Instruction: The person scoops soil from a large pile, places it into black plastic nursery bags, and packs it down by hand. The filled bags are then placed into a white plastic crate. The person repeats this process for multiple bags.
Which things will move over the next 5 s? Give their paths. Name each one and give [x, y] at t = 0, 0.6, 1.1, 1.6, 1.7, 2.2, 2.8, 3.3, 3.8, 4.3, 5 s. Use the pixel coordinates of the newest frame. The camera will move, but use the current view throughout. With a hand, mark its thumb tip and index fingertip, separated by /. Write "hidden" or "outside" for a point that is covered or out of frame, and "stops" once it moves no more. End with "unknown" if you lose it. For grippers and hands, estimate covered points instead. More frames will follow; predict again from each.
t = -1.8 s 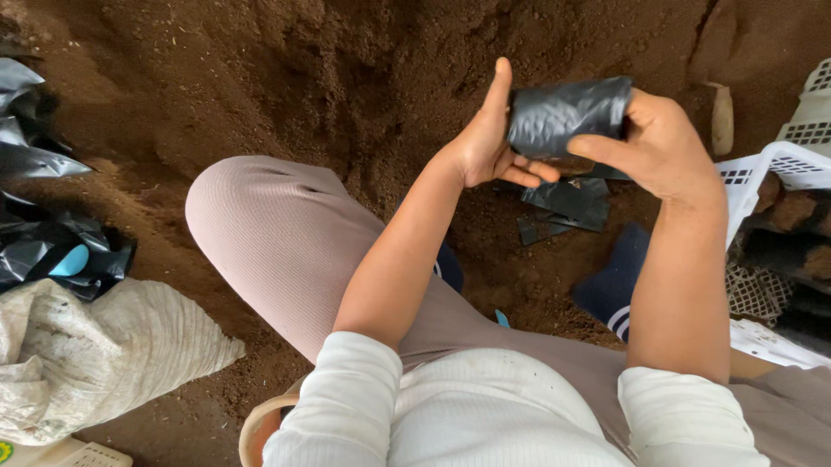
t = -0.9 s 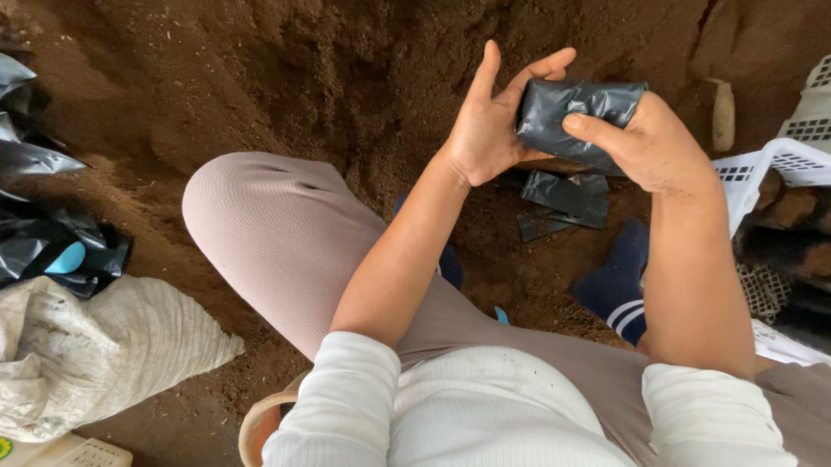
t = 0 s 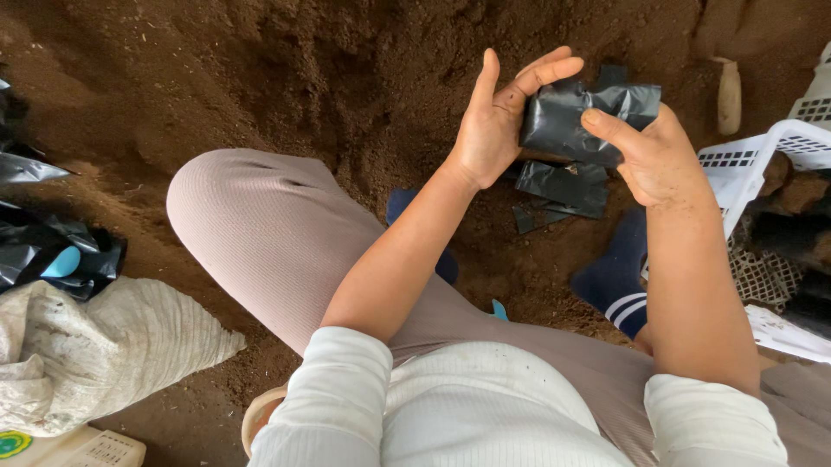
black plastic nursery bag: [587, 121] [607, 102] [638, 101] [668, 113] [594, 117] [532, 86] [561, 107] [561, 107] [552, 98] [551, 104] [558, 101]
left hand: [489, 57]/[578, 66] [493, 50]/[577, 53] [571, 111]/[583, 105] [552, 132]/[562, 100] [541, 86]/[543, 66] [392, 64]/[368, 63] [404, 65]/[408, 64] [554, 45]/[550, 38] [527, 96]/[533, 86] [523, 99]/[539, 74] [523, 103]/[546, 76]
right hand: [592, 121]/[591, 100] [602, 124]/[601, 108] [664, 106]/[688, 124] [688, 100]/[710, 132] [603, 117]/[641, 140] [499, 59]/[520, 69] [435, 34]/[449, 42] outside [661, 21]/[624, 23] [594, 93]/[580, 83] [558, 145]/[573, 108]

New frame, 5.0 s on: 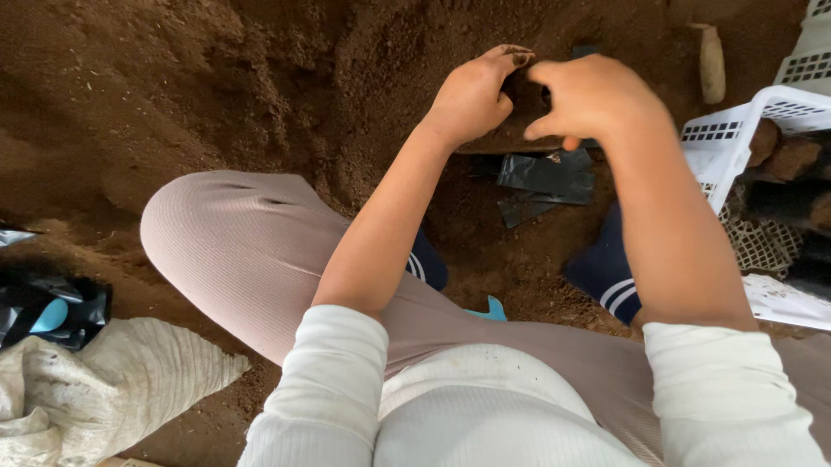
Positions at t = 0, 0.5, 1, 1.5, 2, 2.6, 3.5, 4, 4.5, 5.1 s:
left hand: [495, 97]/[516, 66] [508, 103]/[531, 41] [496, 110]/[526, 47] [514, 70]/[513, 39] [502, 66]/[493, 71] [495, 75]/[493, 78] [399, 16]/outside [516, 81]/[516, 72] [494, 65]/[502, 41] [514, 93]/[496, 92]
right hand: [535, 136]/[547, 96] [537, 137]/[537, 111] [551, 129]/[544, 104] [548, 88]/[564, 86] [549, 76]/[556, 107] [552, 76]/[567, 107] outside outside [614, 32]/[561, 45] [578, 60]/[581, 69]

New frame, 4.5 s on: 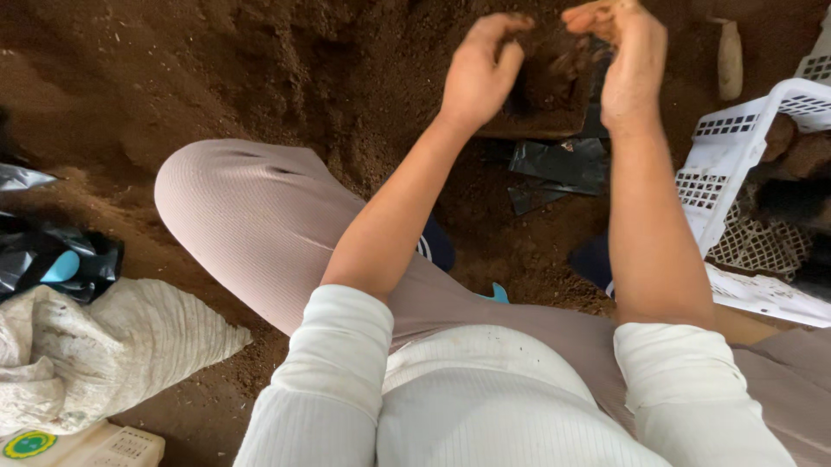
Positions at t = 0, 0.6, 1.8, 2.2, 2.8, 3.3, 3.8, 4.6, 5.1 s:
black plastic nursery bag: [548, 71] [555, 86] [519, 98] [514, 99] [518, 99] [513, 93] [579, 74] outside [761, 256]
left hand: [513, 45]/[523, 22] [532, 77]/[513, 75] [496, 89]/[492, 90] [471, 91]/[488, 105] [494, 98]/[480, 112] [491, 87]/[481, 94] [539, 21]/[519, 56] outside/[801, 199] [747, 255]/[721, 255]
right hand: [637, 10]/[583, 24] [598, 42]/[601, 53] [542, 80]/[556, 101] [565, 95]/[558, 58] [556, 73]/[565, 92] [541, 85]/[546, 91] [664, 41]/[654, 52] outside [774, 269]/[770, 280]

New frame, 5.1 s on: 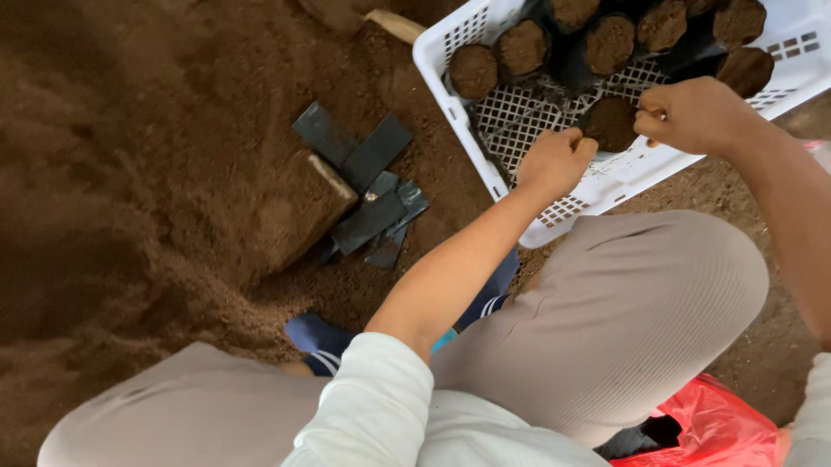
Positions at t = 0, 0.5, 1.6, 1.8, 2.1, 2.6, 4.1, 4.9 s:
black plastic nursery bag: [609, 125] [668, 76] [642, 93] stops
black plastic nursery bag: [377, 152] [377, 152] [377, 152] [377, 152] [377, 152] [370, 158] [305, 174] [312, 164]
flat black plastic nursery bag: hidden hidden hidden hidden hidden hidden [345, 172] [427, 259]
left hand: [593, 137]/[583, 147] [649, 96]/[640, 115] [613, 90]/[620, 84] [631, 110]/[624, 134] [599, 111]/[599, 107] [314, 180]/[315, 165] [296, 185]/[313, 164] [306, 182]/[316, 198]
right hand: [638, 120]/[652, 125] [684, 70]/[701, 79] [723, 62]/[721, 69] [724, 73]/[714, 80] [621, 85]/[613, 47] [396, 151]/[391, 136] [339, 152]/[346, 157] [328, 154]/[342, 128]

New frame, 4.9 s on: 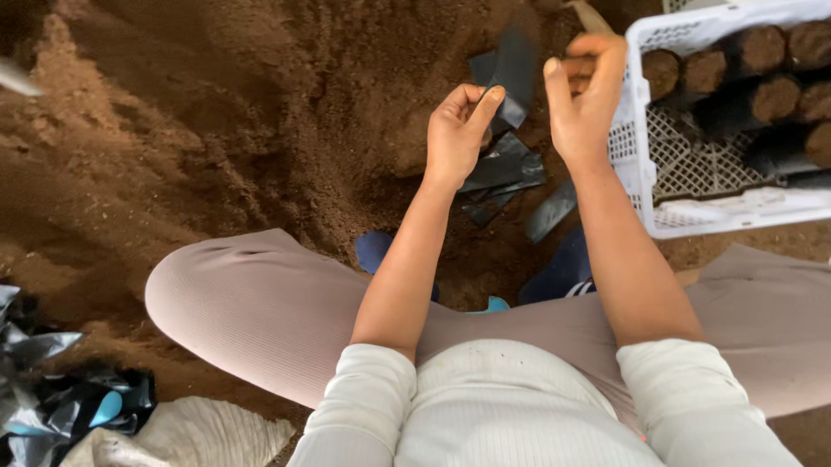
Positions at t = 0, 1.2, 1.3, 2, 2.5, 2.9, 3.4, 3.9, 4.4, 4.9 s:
black plastic nursery bag: [515, 75] [497, 99] [499, 93] [509, 165] [514, 143] [509, 93] [498, 88] [499, 70] [484, 75] [474, 63]
left hand: [495, 92]/[490, 112] [493, 98]/[492, 86] [496, 98]/[492, 85] [498, 101]/[521, 102] [506, 89]/[520, 121] [475, 72]/[469, 88] [492, 82]/[499, 76] [500, 93]/[496, 83] [462, 85]/[449, 85] [438, 98]/[421, 63]
right hand: [546, 68]/[570, 50] [514, 92]/[505, 88] [509, 95]/[503, 87] [496, 76]/[519, 111] [540, 53]/[545, 98] [506, 83]/[530, 87] [513, 88]/[516, 79] [518, 76]/[521, 79] [504, 69]/[529, 39] [506, 64]/[528, 32]

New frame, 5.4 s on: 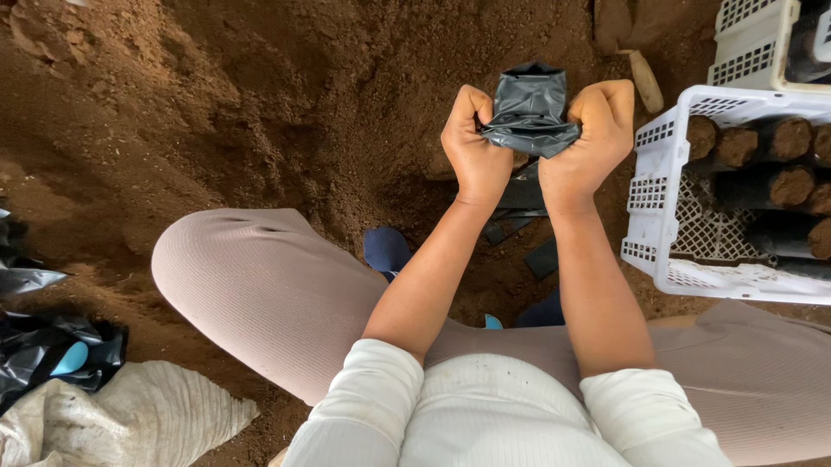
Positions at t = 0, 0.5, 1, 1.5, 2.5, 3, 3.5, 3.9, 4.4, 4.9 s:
black plastic nursery bag: [530, 113] [512, 103] [520, 98] [489, 104] [369, 131] [337, 155] [325, 177] [312, 179] [329, 156] [313, 139]
left hand: [506, 110]/[485, 121] [495, 104]/[484, 90] [502, 108]/[481, 86] [465, 112]/[449, 125] [336, 122]/[326, 106] [308, 151]/[298, 136] [311, 189]/[322, 169] [296, 190]/[303, 166] [314, 171]/[310, 152] [312, 164]/[298, 122]
right hand: [555, 104]/[575, 124] [523, 113]/[541, 102] [530, 100]/[553, 106] [509, 100]/[532, 121] [367, 128]/[366, 108] [417, 195]/[426, 201] [434, 158]/[426, 180] [375, 104]/[340, 110] [341, 83]/[317, 105] [314, 116]/[305, 99]

